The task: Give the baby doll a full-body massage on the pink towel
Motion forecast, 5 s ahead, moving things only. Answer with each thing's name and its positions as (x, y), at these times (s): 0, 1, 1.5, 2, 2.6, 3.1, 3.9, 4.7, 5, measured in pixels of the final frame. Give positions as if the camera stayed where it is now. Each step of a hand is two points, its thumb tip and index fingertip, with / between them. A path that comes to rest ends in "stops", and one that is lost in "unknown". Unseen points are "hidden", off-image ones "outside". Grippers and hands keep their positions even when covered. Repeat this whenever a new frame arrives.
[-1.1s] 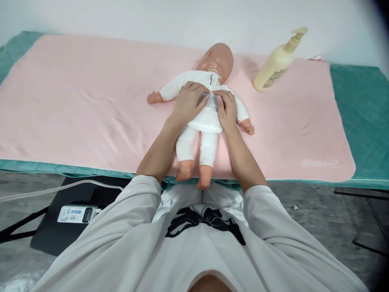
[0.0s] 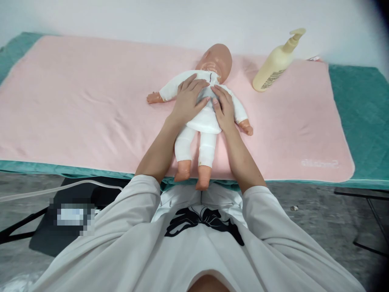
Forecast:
left hand: (211, 96)/(209, 86) (206, 104)/(201, 114) (206, 115)/(195, 122) (205, 107)/(200, 114) (206, 104)/(200, 114) (205, 105)/(202, 113) (205, 103)/(207, 105) (204, 94)/(211, 94) (206, 93)/(209, 97)
right hand: (212, 99)/(210, 89) (221, 117)/(210, 115) (213, 118)/(205, 124) (216, 116)/(208, 116) (215, 116)/(208, 114) (214, 113)/(206, 114) (218, 111)/(211, 103) (217, 97)/(211, 97) (215, 93)/(209, 98)

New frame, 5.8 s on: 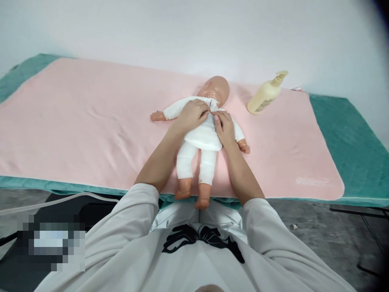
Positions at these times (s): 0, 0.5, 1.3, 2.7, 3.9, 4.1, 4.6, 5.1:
left hand: (207, 113)/(211, 114) (209, 112)/(213, 110) (209, 116)/(212, 120) (209, 129)/(204, 137) (211, 123)/(206, 132) (212, 122)/(212, 127) (211, 124)/(212, 124) (210, 118)/(213, 115)
right hand: (216, 116)/(210, 114) (214, 117)/(210, 110) (227, 124)/(220, 118) (218, 136)/(210, 136) (219, 134)/(211, 131) (219, 135)/(213, 127) (217, 135)/(214, 124) (217, 122)/(212, 116)

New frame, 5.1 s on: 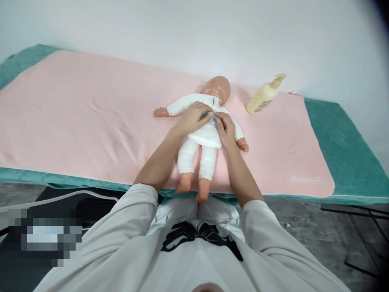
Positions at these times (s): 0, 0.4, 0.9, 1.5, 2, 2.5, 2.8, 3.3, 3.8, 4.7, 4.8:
left hand: (211, 115)/(214, 113) (212, 113)/(212, 116) (210, 112)/(215, 110) (208, 114)/(214, 111) (209, 114)/(215, 107) (208, 114)/(214, 108) (208, 115)/(215, 108) (204, 112)/(207, 116) (204, 130)/(206, 134) (204, 128)/(206, 131) (204, 128)/(206, 131)
right hand: (218, 120)/(213, 114) (217, 114)/(210, 116) (217, 116)/(212, 110) (216, 116)/(211, 111) (215, 116)/(212, 107) (215, 116)/(212, 108) (215, 116)/(211, 108) (232, 120)/(224, 113) (223, 134)/(214, 135) (220, 134)/(210, 134) (219, 134)/(210, 133)

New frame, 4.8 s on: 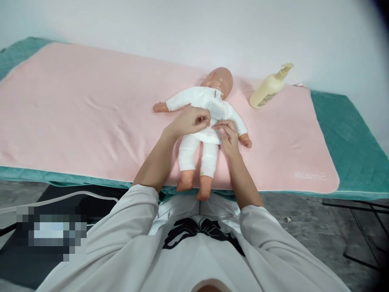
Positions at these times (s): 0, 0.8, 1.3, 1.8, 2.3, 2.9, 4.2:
left hand: (205, 123)/(207, 126) (208, 122)/(211, 125) (209, 123)/(211, 125) (209, 116)/(214, 115) (210, 116)/(215, 113) (210, 117)/(214, 111) (213, 113)/(215, 104)
right hand: (221, 130)/(212, 129) (220, 129)/(213, 123) (219, 128)/(212, 123) (219, 127)/(216, 117) (219, 126)/(215, 115) (220, 120)/(215, 112) (218, 113)/(214, 105)

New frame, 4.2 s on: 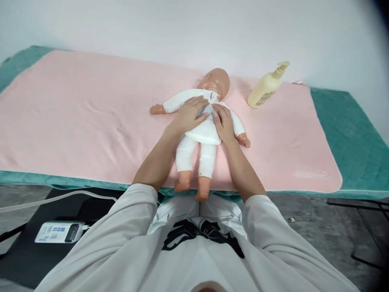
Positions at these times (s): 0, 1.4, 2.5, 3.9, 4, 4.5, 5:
left hand: (210, 114)/(212, 104) (210, 113)/(213, 108) (213, 130)/(205, 135) (210, 120)/(211, 123) (210, 120)/(212, 121) (208, 116)/(211, 111) (211, 109)/(211, 104)
right hand: (215, 114)/(211, 106) (218, 116)/(217, 105) (215, 135)/(210, 134) (214, 132)/(210, 123) (215, 132)/(211, 122) (215, 128)/(211, 116) (216, 119)/(213, 110)

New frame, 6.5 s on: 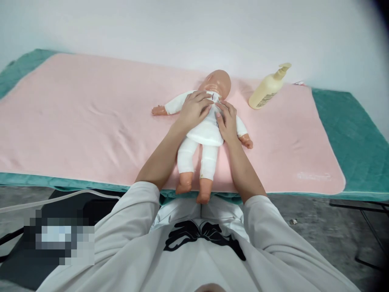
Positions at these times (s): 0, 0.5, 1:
left hand: (209, 106)/(214, 105) (210, 108)/(214, 105) (207, 100)/(208, 101)

